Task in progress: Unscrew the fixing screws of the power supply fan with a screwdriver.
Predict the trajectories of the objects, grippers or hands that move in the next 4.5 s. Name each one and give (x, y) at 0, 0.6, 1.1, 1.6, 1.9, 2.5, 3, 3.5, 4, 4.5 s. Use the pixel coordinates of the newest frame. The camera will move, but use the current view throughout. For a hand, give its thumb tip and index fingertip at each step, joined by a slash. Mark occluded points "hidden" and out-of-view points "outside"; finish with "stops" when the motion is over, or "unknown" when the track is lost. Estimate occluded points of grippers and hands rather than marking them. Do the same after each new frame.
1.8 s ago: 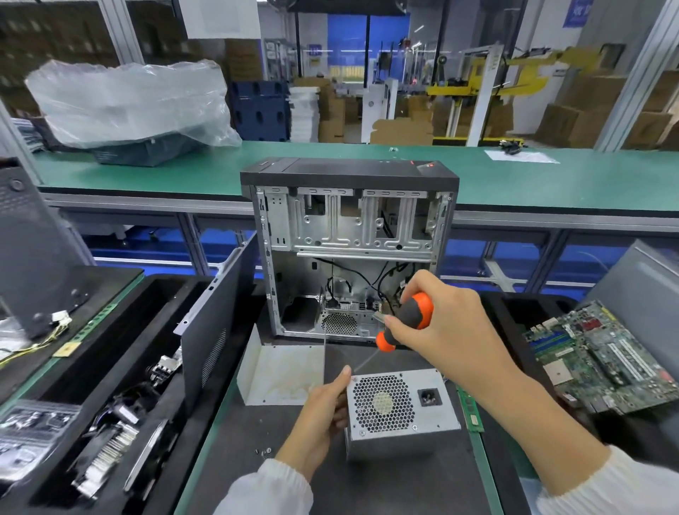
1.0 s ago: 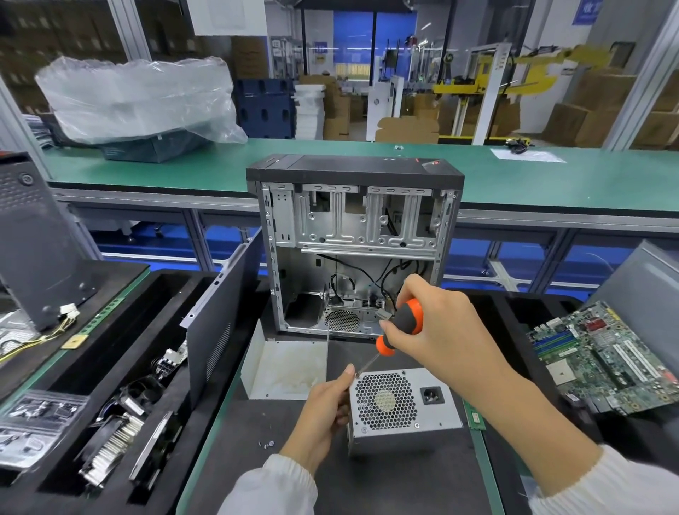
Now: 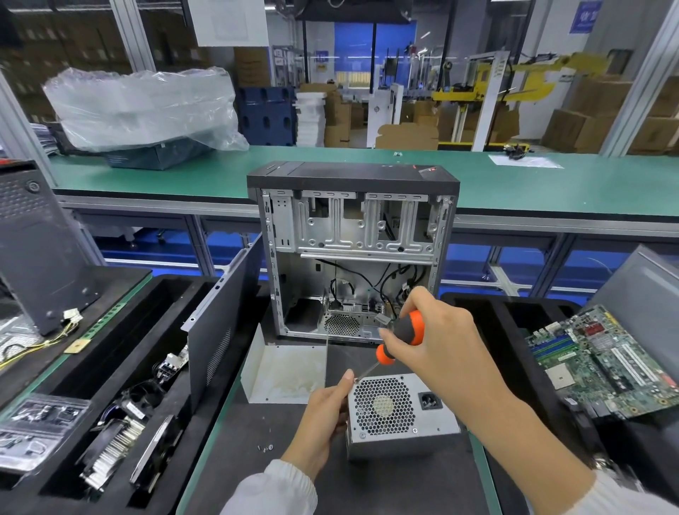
orange and black screwdriver: (385, 354) (369, 353) (369, 358) (372, 360) (368, 358) (373, 357) (377, 362) (374, 374) (381, 366) (383, 371)
left hand: (355, 371)/(374, 400) (352, 375)/(371, 401) (353, 378)/(369, 406) (354, 380)/(368, 410) (355, 381)/(365, 412) (354, 379)/(372, 400) (349, 378)/(372, 397) (349, 384)/(370, 400) (350, 385)/(371, 406) (359, 381)/(368, 413)
right hand: (378, 332)/(404, 321) (344, 315)/(374, 304) (381, 350)/(356, 342) (350, 318)/(376, 320) (369, 350)/(347, 327) (369, 324)/(382, 322) (352, 332)/(385, 323) (372, 343)/(370, 340) (377, 340)/(391, 332) (373, 362)/(391, 353)

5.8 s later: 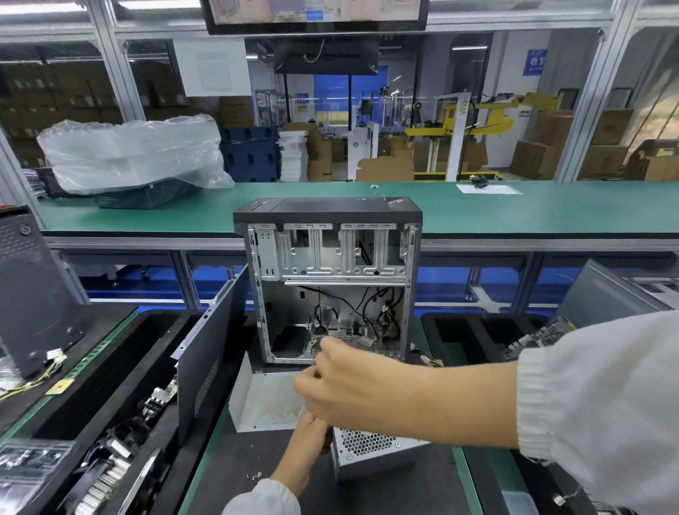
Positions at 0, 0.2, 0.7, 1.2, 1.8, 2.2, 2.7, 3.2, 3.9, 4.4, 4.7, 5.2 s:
orange and black screwdriver: (347, 383) (345, 383) (354, 363) (353, 365) (346, 360) (340, 356) (337, 348) (335, 342) stops
gray power supply with fan grille: (381, 442) (383, 433) (382, 430) (382, 430) (381, 430) (378, 426) (373, 419) stops
left hand: (326, 415)/(321, 425) (336, 401)/(336, 437) (339, 396)/(344, 426) (337, 396)/(334, 431) (337, 396)/(349, 428) (333, 390)/(343, 418) (330, 384)/(332, 410) (322, 374)/(335, 377) (330, 393)/(337, 384) (331, 388)/(339, 383) (319, 391)/(337, 386) (331, 386)/(340, 379)
right hand: (346, 391)/(344, 394) (344, 355)/(338, 352) (355, 344)/(345, 328) (325, 356)/(368, 342) (326, 354)/(362, 317) (347, 337)/(327, 331) (310, 319)/(345, 305) (304, 318)/(344, 307) (299, 313)/(342, 302) (307, 339)/(317, 311) (312, 314)/(339, 302) (300, 310)/(339, 306)

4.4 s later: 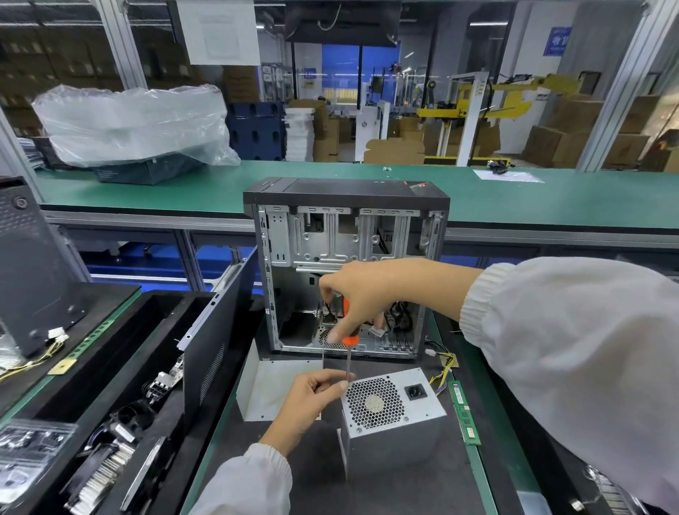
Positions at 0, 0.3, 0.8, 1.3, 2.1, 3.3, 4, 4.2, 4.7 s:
orange and black screwdriver: (350, 340) (357, 342) (352, 339) (344, 339) (355, 343) (374, 335) (334, 370) (333, 369) (305, 373)
left hand: (345, 383)/(354, 378) (333, 385)/(352, 381) (346, 381)/(355, 374) (348, 373)/(355, 367) (347, 361)/(354, 363) (346, 378)/(351, 402) (342, 384)/(335, 403) (340, 378)/(337, 401) (315, 372)/(330, 376)
right hand: (326, 335)/(335, 304) (330, 307)/(361, 296) (318, 302)/(360, 299) (321, 340)/(324, 304) (335, 309)/(368, 305) (374, 318)/(402, 317) (345, 384)/(348, 376) (346, 381)/(345, 374) (315, 395)/(321, 398)

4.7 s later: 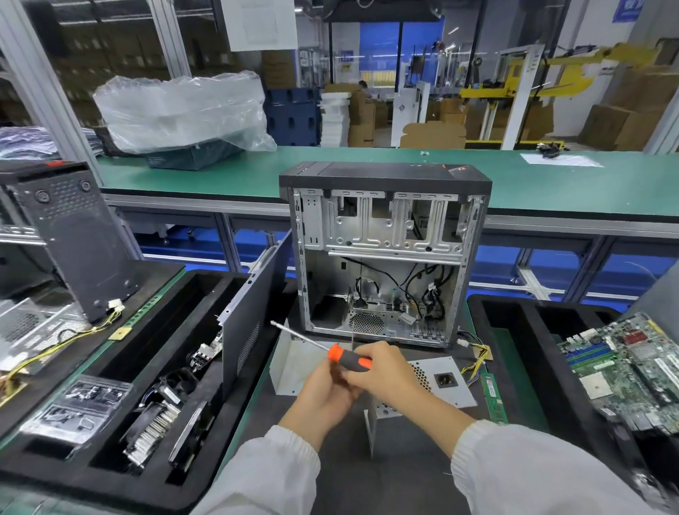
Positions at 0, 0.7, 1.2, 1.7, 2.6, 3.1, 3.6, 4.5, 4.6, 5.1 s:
orange and black screwdriver: (335, 353) (353, 347) (359, 337) (397, 327) (413, 368) (410, 372) (410, 369) (401, 364) (394, 368) (390, 373)
left hand: (345, 353)/(359, 358) (297, 425)/(301, 425) (320, 412)/(321, 406) (376, 381)/(381, 394) (377, 385)/(376, 401) stops
right hand: (345, 374)/(350, 378) (358, 367)/(370, 374) (359, 351)/(366, 354) (414, 314)/(435, 298) (401, 333)/(422, 315) (394, 336)/(417, 318) (397, 336)/(420, 317) (375, 331)/(416, 315) (364, 326)/(405, 313) (375, 329)/(372, 327)

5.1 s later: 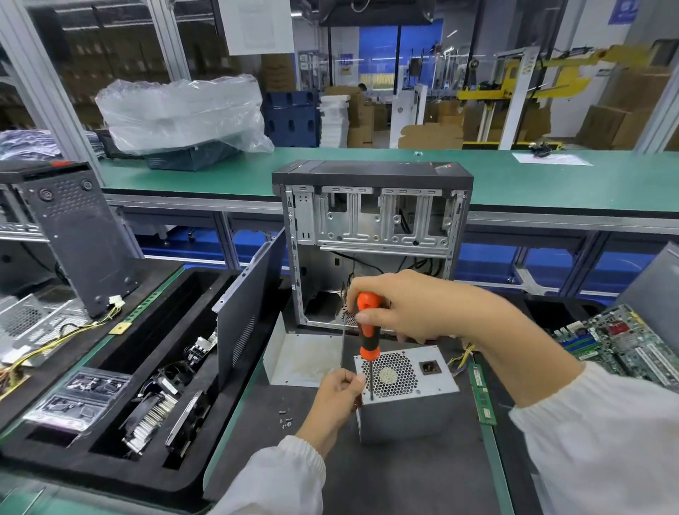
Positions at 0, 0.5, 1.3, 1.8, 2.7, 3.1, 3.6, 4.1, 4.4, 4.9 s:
orange and black screwdriver: (369, 351) (376, 337) (371, 332) (378, 337) (367, 344) (373, 342) (371, 346) (376, 345) (375, 343) (381, 342)
right hand: (355, 311)/(353, 310) (343, 274)/(380, 282) (337, 299)/(370, 295) (361, 286)/(385, 292) (355, 329)/(352, 310) (344, 293)/(375, 296) (350, 332)/(361, 314) (351, 308)/(384, 299) (383, 319)/(368, 309) (367, 312)/(393, 306)

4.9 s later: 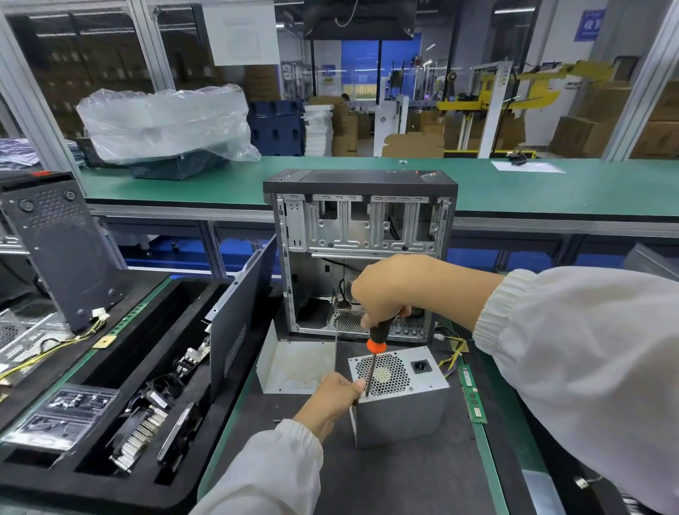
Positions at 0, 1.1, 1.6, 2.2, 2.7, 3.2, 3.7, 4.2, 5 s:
orange and black screwdriver: (377, 345) (381, 348) (376, 340) (405, 331) (411, 333) (404, 334) (398, 334) (401, 335) (393, 334)
left hand: (365, 379)/(355, 396) (365, 378)/(354, 398) (355, 400)/(370, 391) (375, 386)/(370, 374) (370, 381)/(363, 378) (360, 396)/(348, 402) (371, 389)/(359, 389) (370, 382)/(359, 384) (387, 385)/(358, 390)
right hand: (363, 316)/(387, 309) (365, 323)/(371, 314) (384, 321)/(369, 306) (412, 318)/(410, 302) (420, 324)/(420, 311) (410, 327)/(416, 313) (403, 326)/(406, 309) (405, 326)/(408, 309) (395, 329)/(406, 317)

